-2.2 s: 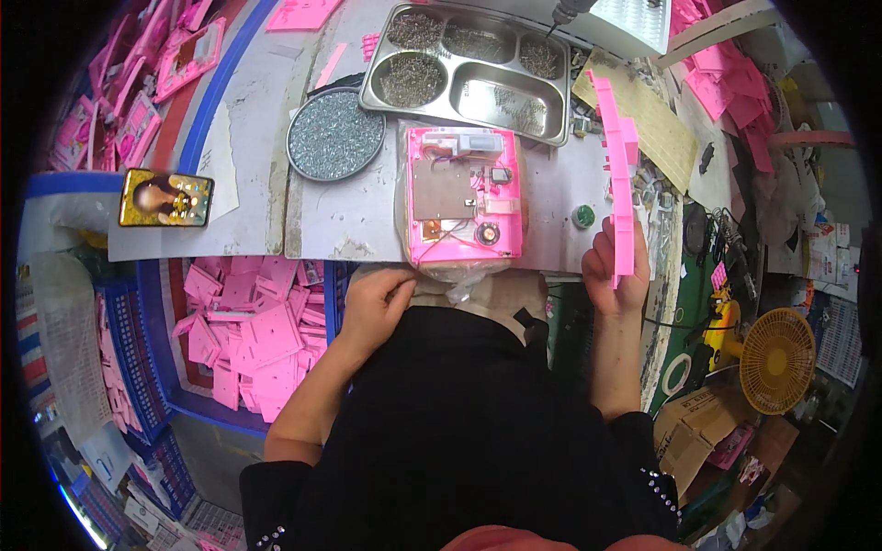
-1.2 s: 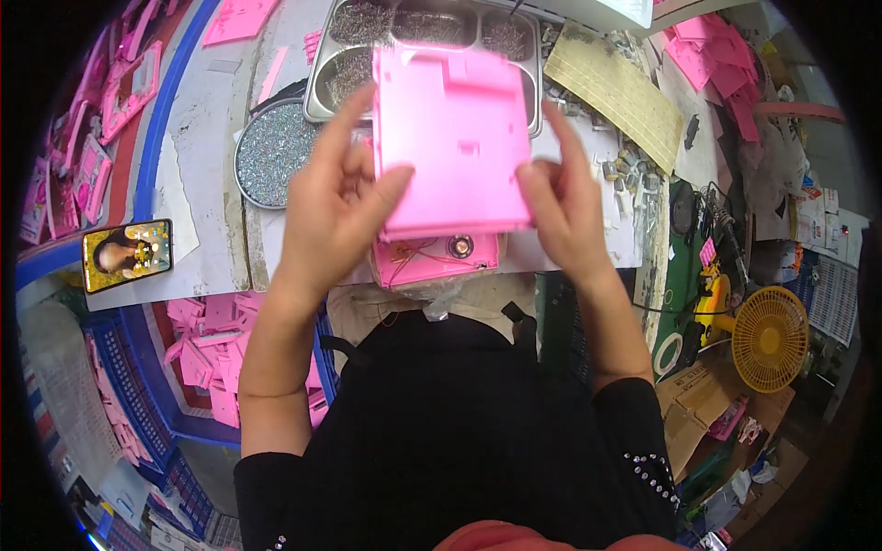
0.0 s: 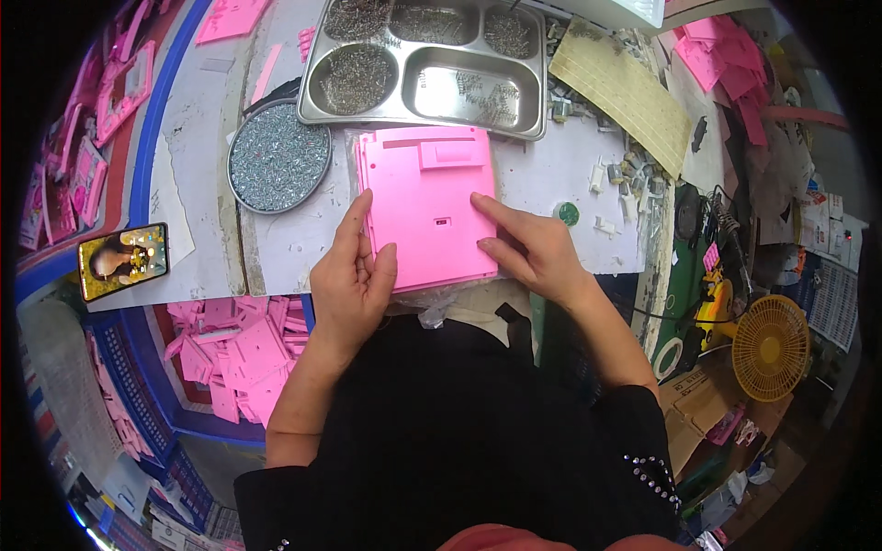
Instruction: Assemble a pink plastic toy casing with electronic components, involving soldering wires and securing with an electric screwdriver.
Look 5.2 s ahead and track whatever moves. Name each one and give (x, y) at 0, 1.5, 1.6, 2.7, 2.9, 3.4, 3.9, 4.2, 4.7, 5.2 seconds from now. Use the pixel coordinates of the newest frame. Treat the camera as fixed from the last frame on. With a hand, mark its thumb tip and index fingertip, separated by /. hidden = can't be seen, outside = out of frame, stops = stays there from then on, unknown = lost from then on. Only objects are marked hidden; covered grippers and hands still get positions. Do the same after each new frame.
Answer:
gray electric screwdriver: outside outside outside outside outside outside outside outside (453, 210) (581, 220)
left hand: (390, 247)/(364, 193) (399, 294)/(382, 280) (399, 294)/(382, 281) (293, 162)/(284, 142) (339, 161)/(339, 144) (359, 184)/(368, 164) (292, 144)/(286, 144) (283, 138)/(272, 147) (401, 246)/(393, 232) (440, 262)/(437, 253)
right hand: (483, 247)/(477, 195) (408, 286)/(371, 252) (408, 286)/(372, 252) (405, 254)/(399, 168) (398, 251)/(385, 166) (400, 262)/(385, 183) outside outside (486, 310)/(477, 183) (540, 306)/(549, 191)

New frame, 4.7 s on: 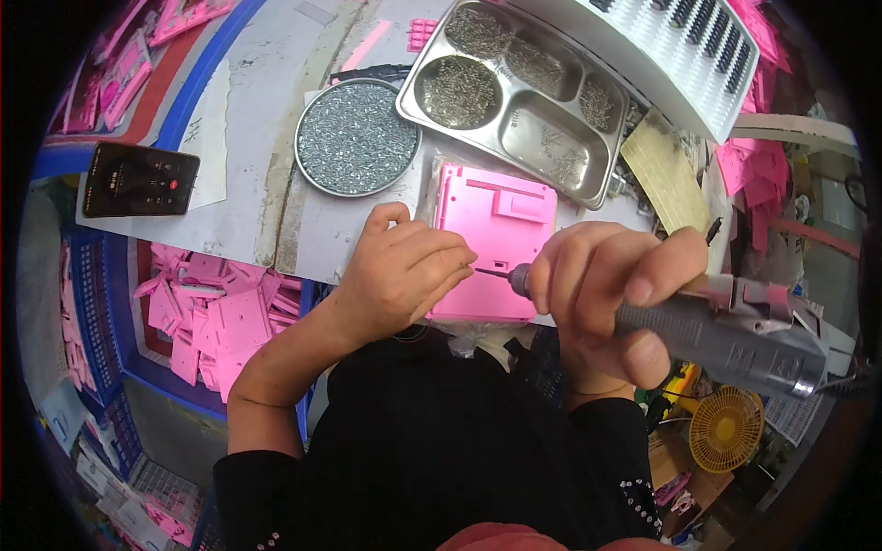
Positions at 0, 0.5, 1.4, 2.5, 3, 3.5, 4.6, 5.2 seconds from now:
gray electric screwdriver: (682, 324) (698, 331) (736, 262) (735, 85) (735, 85) (735, 85) (735, 85) (715, 100)
left hand: (464, 273)/(468, 259) (495, 297)/(499, 290) (337, 189)/(322, 200) (455, 197)/(441, 191) (451, 194)/(433, 187) (347, 148)/(337, 142) (411, 239)/(400, 239) (501, 291)/(517, 282)
right hand: (638, 372)/(649, 287) (635, 369)/(659, 292) (698, 237)/(709, 197) (476, 131)/(485, 119) (547, 190)/(548, 189) (530, 151)/(540, 145) (526, 254)/(537, 242) (572, 265)/(579, 240)

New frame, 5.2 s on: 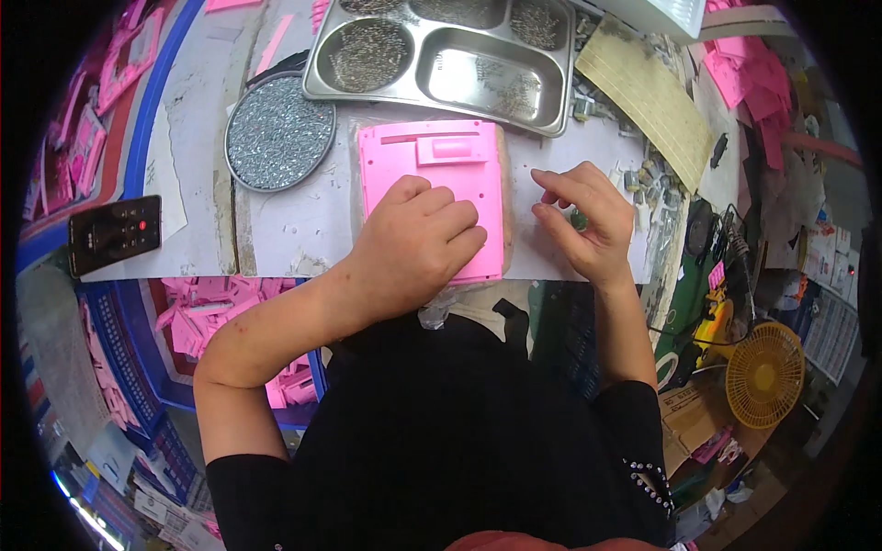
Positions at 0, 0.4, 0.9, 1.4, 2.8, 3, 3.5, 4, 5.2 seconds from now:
gray electric screwdriver: outside outside outside (678, 319) (651, 249) (642, 227) (622, 84) (486, 109) (487, 43)
left hand: (458, 250)/(473, 236) (452, 254)/(475, 240) (284, 144)/(274, 152) (438, 251)/(430, 249) (444, 255)/(437, 250) (443, 254)/(435, 248) (447, 260)/(437, 255) (398, 226)/(397, 212) (299, 152)/(286, 164)
right hand: (538, 205)/(536, 174) (558, 200)/(563, 173) unknown

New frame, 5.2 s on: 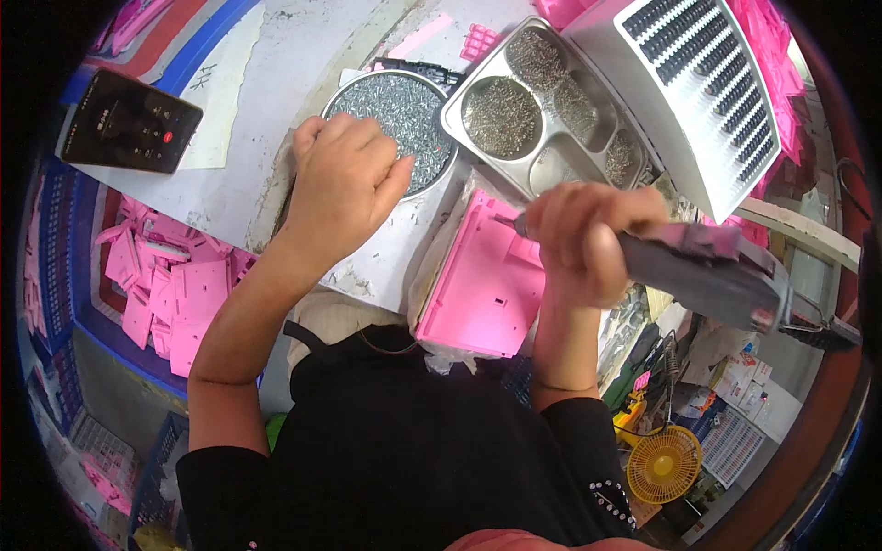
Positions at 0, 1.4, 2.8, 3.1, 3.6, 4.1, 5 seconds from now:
gray electric screwdriver: (668, 262) (575, 386) (617, 440) (605, 428) (531, 438) (683, 383) (678, 390)
left hand: (399, 167)/(382, 172) (436, 280)/(462, 270) (436, 329)/(437, 323) (425, 329)/(454, 305) (424, 299)/(458, 281) (472, 313)/(510, 301) (474, 301)/(506, 288)
right hand: (555, 220)/(578, 220) (440, 338)/(466, 336) (544, 462)/(560, 411) (513, 429)/(532, 394) (424, 389)/(440, 388) (645, 370)/(656, 339) (639, 378)/(642, 350)

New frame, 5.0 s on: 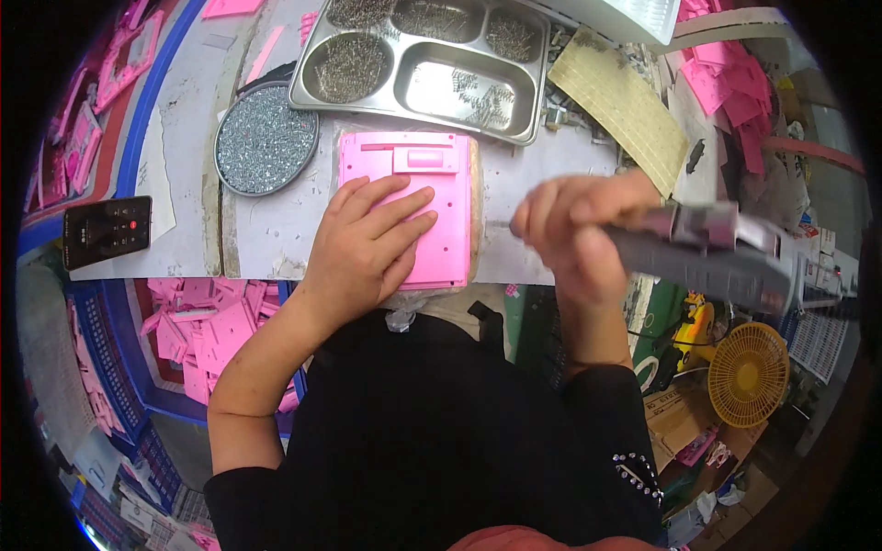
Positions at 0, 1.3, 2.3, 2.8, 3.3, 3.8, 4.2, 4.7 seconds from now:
gray electric screwdriver: (668, 251) (676, 94) outside stops
pink casing with circuit board and loose wires: hidden (104, 67) (391, 159) (411, 206) stops
left hand: (404, 244)/(428, 217) (182, 67)/(169, 71) (235, 285)/(210, 218) (368, 299)/(375, 285) (426, 296)/(435, 272) (415, 294)/(426, 270) (428, 256)/(414, 197) (417, 248)/(406, 215)
right hand: (579, 247)/(577, 208) (606, 104)/(603, 49) (458, 149)/(408, 157) (448, 204)/(475, 215) (428, 399)/(423, 370) (453, 178)/(458, 170) (438, 204)/(440, 194) (436, 199)/(439, 193)

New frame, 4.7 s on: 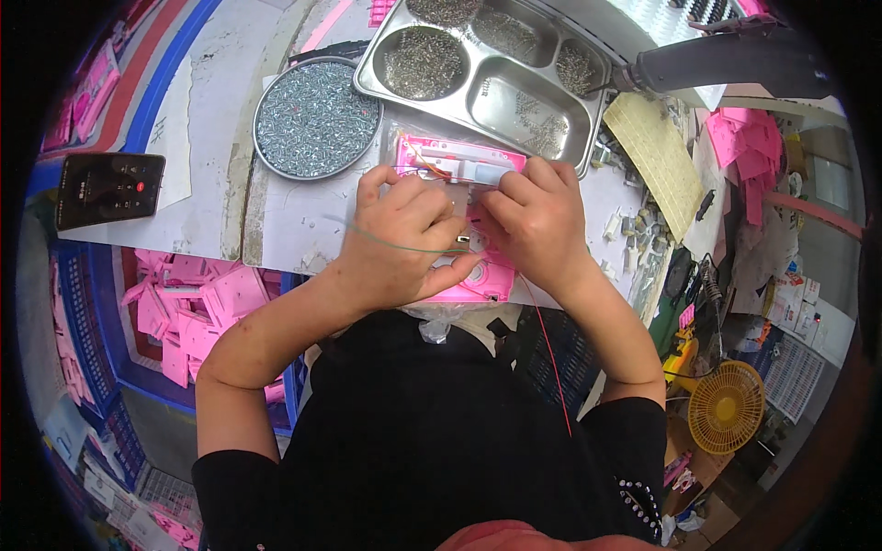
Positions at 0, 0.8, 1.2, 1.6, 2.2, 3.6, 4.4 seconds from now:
left hand: (462, 261)/(457, 227) (470, 259)/(463, 220) (471, 258)/(471, 215) (466, 255)/(467, 229) (463, 250)/(466, 231) (381, 309)/(372, 311) (395, 307)/(395, 294)
right hand: (488, 215)/(494, 211) (490, 216)/(495, 209) (497, 222)/(491, 203) (500, 235)/(486, 207) (499, 227)/(492, 212) (415, 312)/(414, 291) (677, 97)/(678, 98)

